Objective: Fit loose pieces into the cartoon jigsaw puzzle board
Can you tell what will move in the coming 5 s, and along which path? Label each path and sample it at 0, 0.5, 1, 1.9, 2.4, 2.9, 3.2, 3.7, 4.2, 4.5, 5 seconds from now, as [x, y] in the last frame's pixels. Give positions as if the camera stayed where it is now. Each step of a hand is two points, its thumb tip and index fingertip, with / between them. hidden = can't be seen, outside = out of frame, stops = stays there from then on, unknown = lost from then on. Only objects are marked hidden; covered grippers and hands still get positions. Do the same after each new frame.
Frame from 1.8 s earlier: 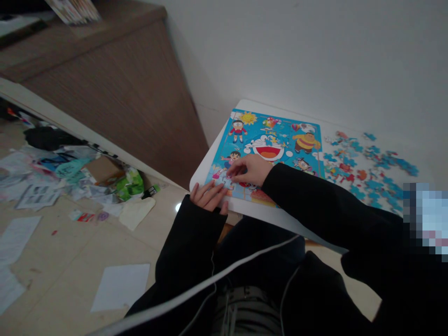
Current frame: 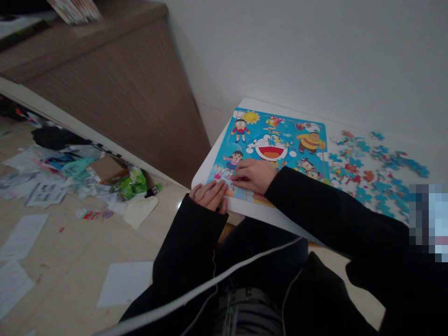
pink and blue jigsaw piece: hidden hidden hidden hidden hidden hidden [346, 200] [336, 197] [249, 184] [239, 182] [241, 183]
left hand: [224, 196]/[228, 185] [227, 195]/[229, 184] [229, 196]/[230, 181] [264, 185]/[265, 179] [282, 185]/[295, 183] [268, 208]/[267, 206] [261, 208]/[263, 208] [245, 208]/[247, 209] [239, 202]/[241, 202] [234, 195]/[240, 188] [235, 197]/[240, 188]
right hand: [233, 183]/[233, 180] [231, 183]/[235, 183] [281, 179]/[271, 173] [384, 215]/[382, 204] [385, 210]/[374, 222] [340, 204]/[343, 191] [341, 204]/[342, 193] [339, 200]/[347, 194] [250, 185]/[252, 185] [244, 180]/[242, 182] [248, 188]/[247, 181]

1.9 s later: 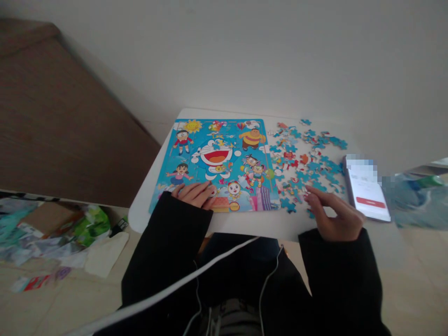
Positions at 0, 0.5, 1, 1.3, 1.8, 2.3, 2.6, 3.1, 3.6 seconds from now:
pink and blue jigsaw piece: hidden hidden hidden [289, 188] [282, 187] [189, 200] [183, 199] [185, 200] [186, 201]
left hand: [212, 194]/[213, 189] [226, 191]/[234, 187] [213, 219]/[212, 217] [208, 221]/[207, 222] [190, 227]/[191, 228] [185, 222]/[185, 221] [181, 215]/[182, 207] stops
right hand: [310, 196]/[307, 187] [313, 190]/[310, 202] [285, 193]/[286, 180] [286, 192]/[286, 181] [283, 189]/[290, 182] [191, 201]/[194, 200] [187, 196]/[188, 199] [194, 203]/[193, 195] [192, 204]/[190, 201]

